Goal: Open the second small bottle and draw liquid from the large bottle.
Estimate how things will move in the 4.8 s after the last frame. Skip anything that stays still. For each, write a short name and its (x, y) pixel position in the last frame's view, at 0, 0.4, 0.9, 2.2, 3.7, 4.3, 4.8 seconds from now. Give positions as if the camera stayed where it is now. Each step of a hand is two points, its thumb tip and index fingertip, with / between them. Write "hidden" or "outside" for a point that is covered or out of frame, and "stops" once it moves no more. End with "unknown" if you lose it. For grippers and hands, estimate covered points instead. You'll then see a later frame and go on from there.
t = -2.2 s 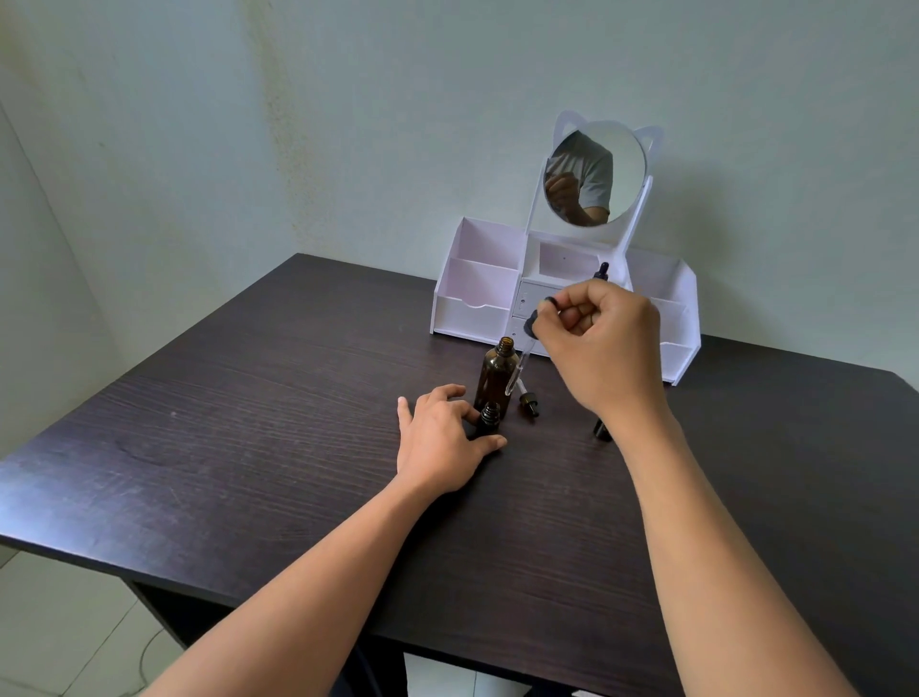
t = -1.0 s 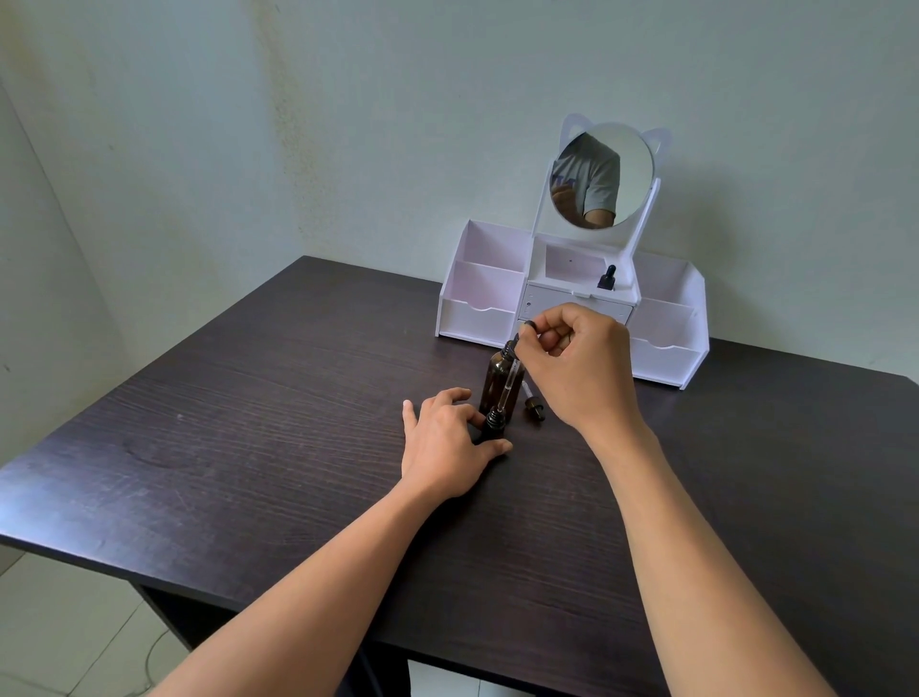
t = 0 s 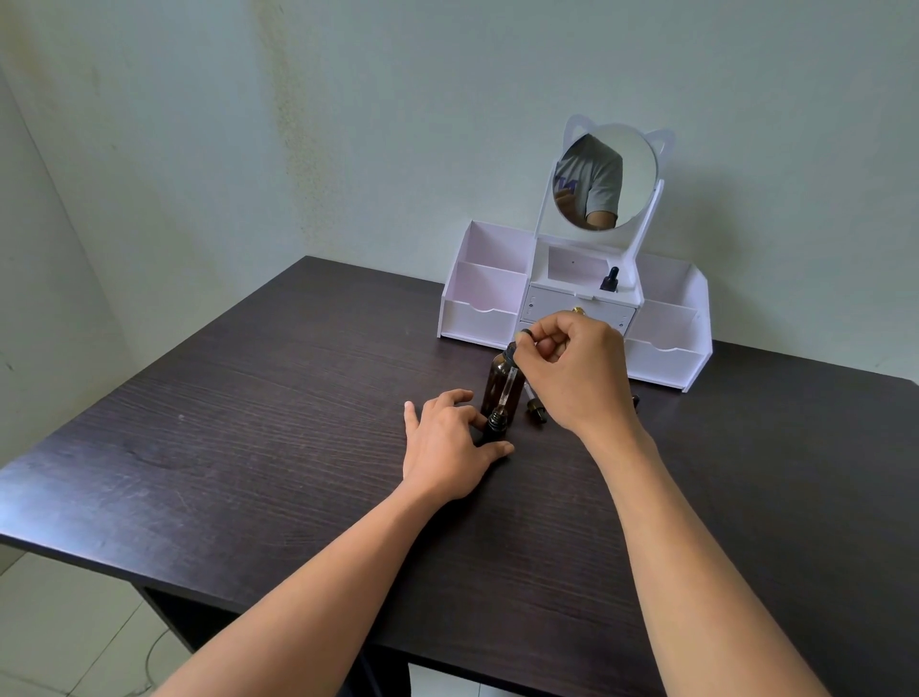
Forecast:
large glass dropper with black cap: (513, 352) (514, 357) (514, 361) (548, 299) (519, 319) (514, 329) (513, 343)
right hand: (521, 335)/(524, 345) (519, 343)/(523, 351) (515, 344)/(519, 352) (561, 281)/(563, 286) (527, 301)/(530, 306) (522, 309)/(523, 315) (517, 319)/(518, 325)

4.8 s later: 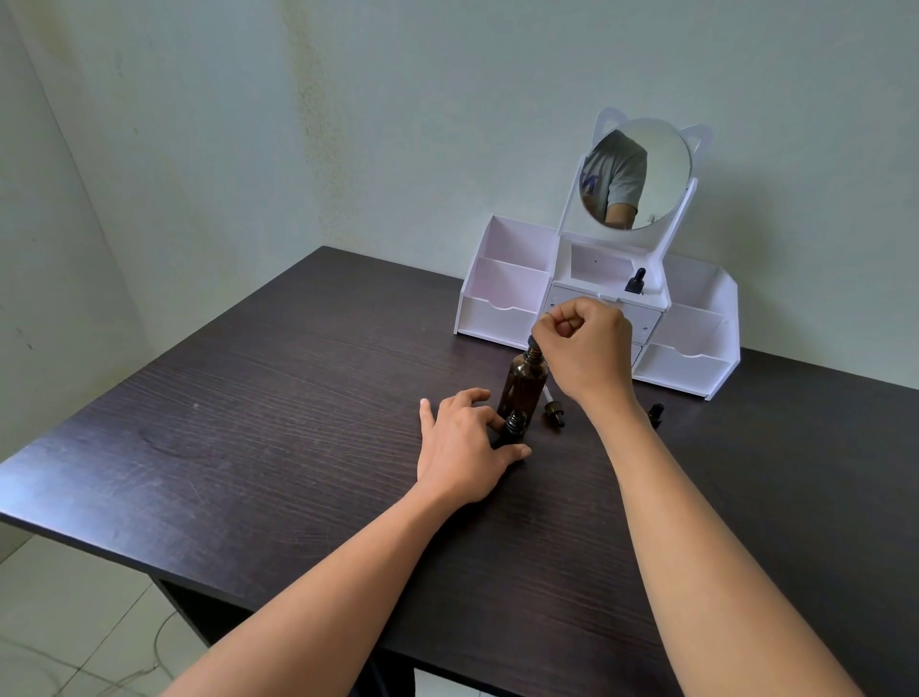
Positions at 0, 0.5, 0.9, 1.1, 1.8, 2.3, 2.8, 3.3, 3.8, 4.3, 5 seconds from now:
large glass dropper with black cap: (536, 345) (533, 351) (533, 350) (533, 351) (532, 352) (532, 351) (541, 322) (595, 274) (553, 345) (546, 358) (537, 356)
right hand: (541, 320)/(542, 327) (539, 327)/(540, 332) (530, 328)/(538, 334) (529, 330)/(535, 337) (539, 329)/(538, 334) (530, 330)/(538, 328) (547, 306)/(549, 308) (611, 250)/(612, 251) (562, 324)/(567, 326) (548, 335)/(552, 339) (546, 338)/(547, 344)

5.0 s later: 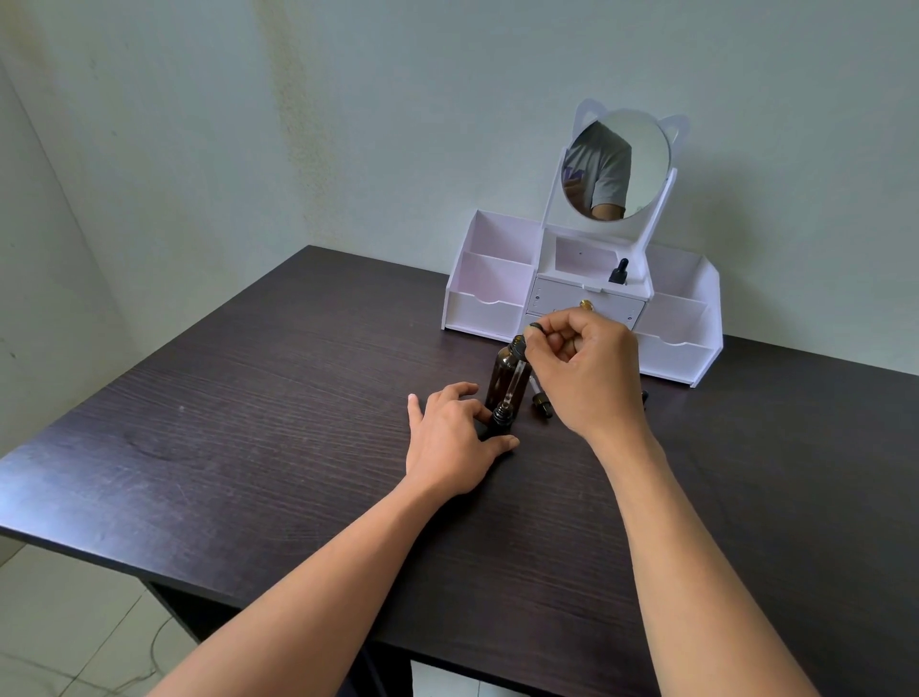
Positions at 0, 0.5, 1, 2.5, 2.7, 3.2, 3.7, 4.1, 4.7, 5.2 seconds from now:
large glass dropper with black cap: (521, 346) (521, 346) (521, 350) (558, 293) (556, 290) (558, 288) (563, 286) (570, 282) (539, 288) (522, 332)
right hand: (529, 329)/(531, 334) (527, 333)/(528, 340) (529, 330)/(528, 336) (577, 275)/(576, 280) (575, 271)/(576, 276) (573, 268)/(573, 270) (580, 265)/(580, 270) (588, 258)/(587, 264) (547, 266)/(552, 267) (532, 309)/(531, 311)

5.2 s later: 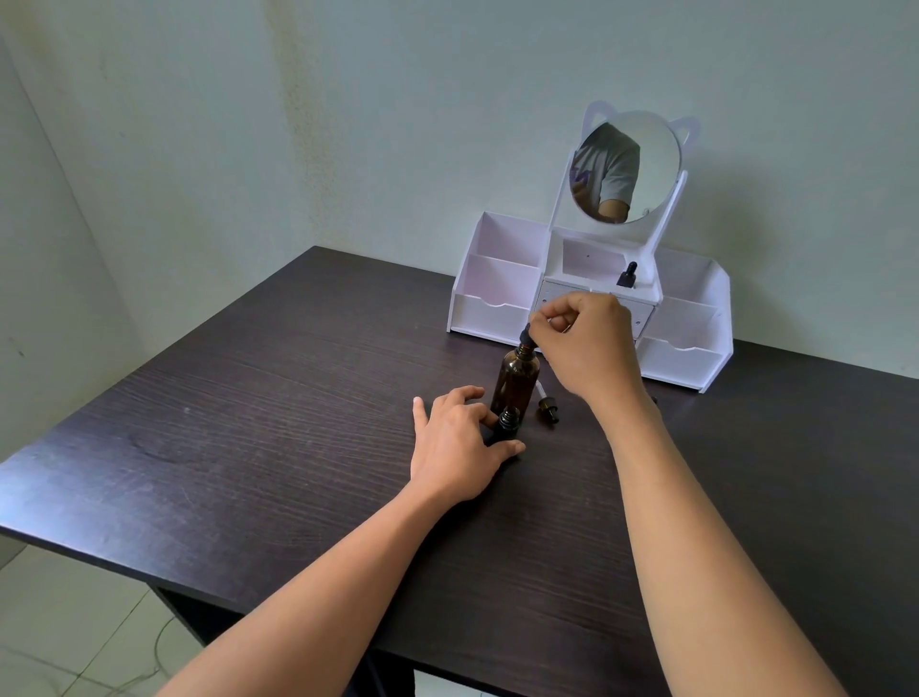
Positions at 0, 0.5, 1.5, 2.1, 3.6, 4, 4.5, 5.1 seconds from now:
small amber bottle: (505, 427) (502, 427) (503, 429) (505, 428) (500, 433) (501, 432) (498, 434) (595, 348)
small dropper with black cap: (547, 408) (547, 408) (535, 384) (514, 406) (512, 409) (510, 406) (515, 410) (612, 324)
left hand: (521, 435)/(497, 416) (520, 436)/(496, 418) (521, 436)/(496, 420) (521, 436)/(496, 419) (520, 436)/(495, 421) (519, 433)/(494, 417) (515, 439)/(496, 411) (537, 421)/(482, 378)
right hand: (538, 314)/(538, 316) (547, 387)/(552, 378) (546, 371)/(535, 356) (518, 397)/(502, 374) (492, 415)/(507, 377) (498, 416)/(503, 391) (493, 409)/(512, 388) (606, 317)/(606, 309)

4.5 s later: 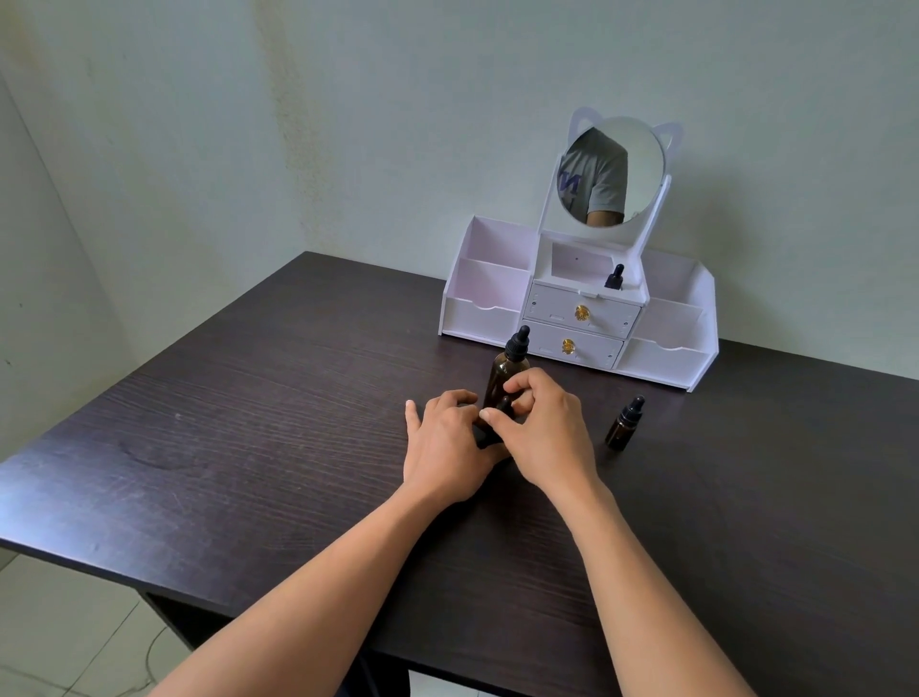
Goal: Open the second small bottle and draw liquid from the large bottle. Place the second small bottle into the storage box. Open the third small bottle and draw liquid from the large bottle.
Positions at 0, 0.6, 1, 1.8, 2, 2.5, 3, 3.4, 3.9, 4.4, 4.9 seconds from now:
small amber bottle: (490, 433) (584, 346) (592, 261) (593, 273) (588, 274) stops
small dropper with black cap: (505, 408) (599, 322) (608, 241) (602, 254) (595, 258) (592, 259) (590, 267) stops
small amber bottle: (620, 433) (620, 433) (620, 433) (620, 433) (620, 433) (620, 433) (620, 433) (624, 428) (555, 429) (494, 435) (491, 438)
small dropper with black cap: (632, 412) (632, 412) (632, 412) (632, 412) (632, 412) (632, 412) (632, 412) (639, 404) (569, 404) (505, 410) (503, 414)
left hand: (507, 437)/(487, 409) (527, 419)/(474, 377) (520, 408)/(484, 387) (525, 408)/(489, 383) (523, 406)/(487, 382) (523, 407)/(485, 380) (517, 407)/(481, 383) (521, 411)/(485, 387) (539, 443)/(487, 409) (511, 439)/(485, 430) (505, 441)/(484, 433)
right hand: (484, 407)/(503, 386) (594, 315)/(594, 307) (617, 231)/(613, 223) (602, 246)/(596, 239) (594, 256)/(589, 253) (591, 254)/(588, 244) (620, 300)/(633, 293) (626, 389)/(642, 380) (558, 393)/(565, 389) (491, 401)/(499, 389) (485, 409)/(496, 386)

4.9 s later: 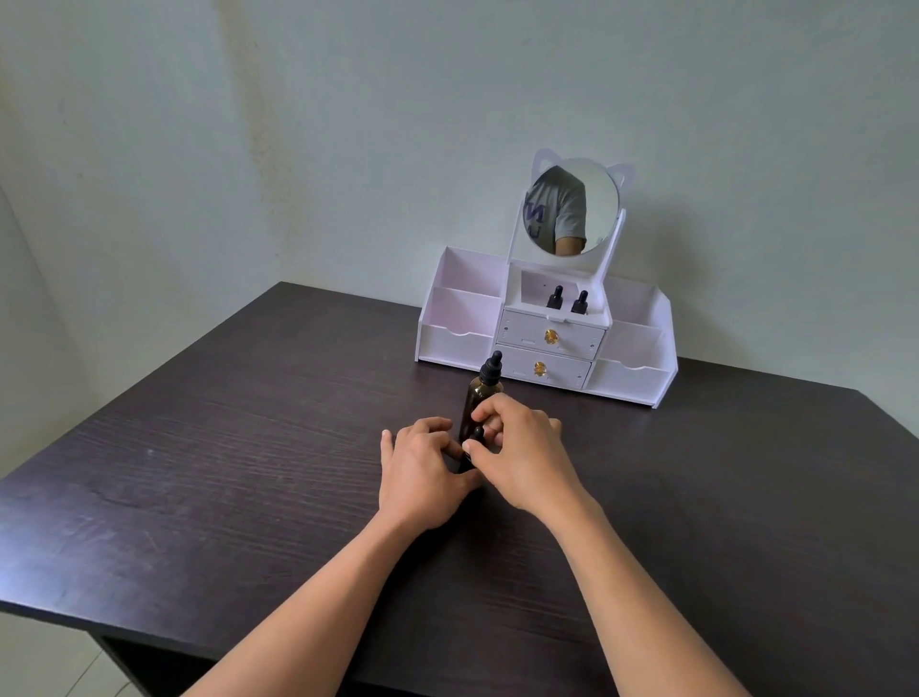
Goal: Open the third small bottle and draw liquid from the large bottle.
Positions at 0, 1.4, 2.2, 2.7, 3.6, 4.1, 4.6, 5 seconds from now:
small dropper with black cap: (481, 437) (515, 404) (513, 418) stops
right hand: (464, 433)/(473, 411) (520, 384)/(521, 383) (521, 421)/(523, 412) (522, 407)/(528, 396) (492, 349)/(496, 348) stops

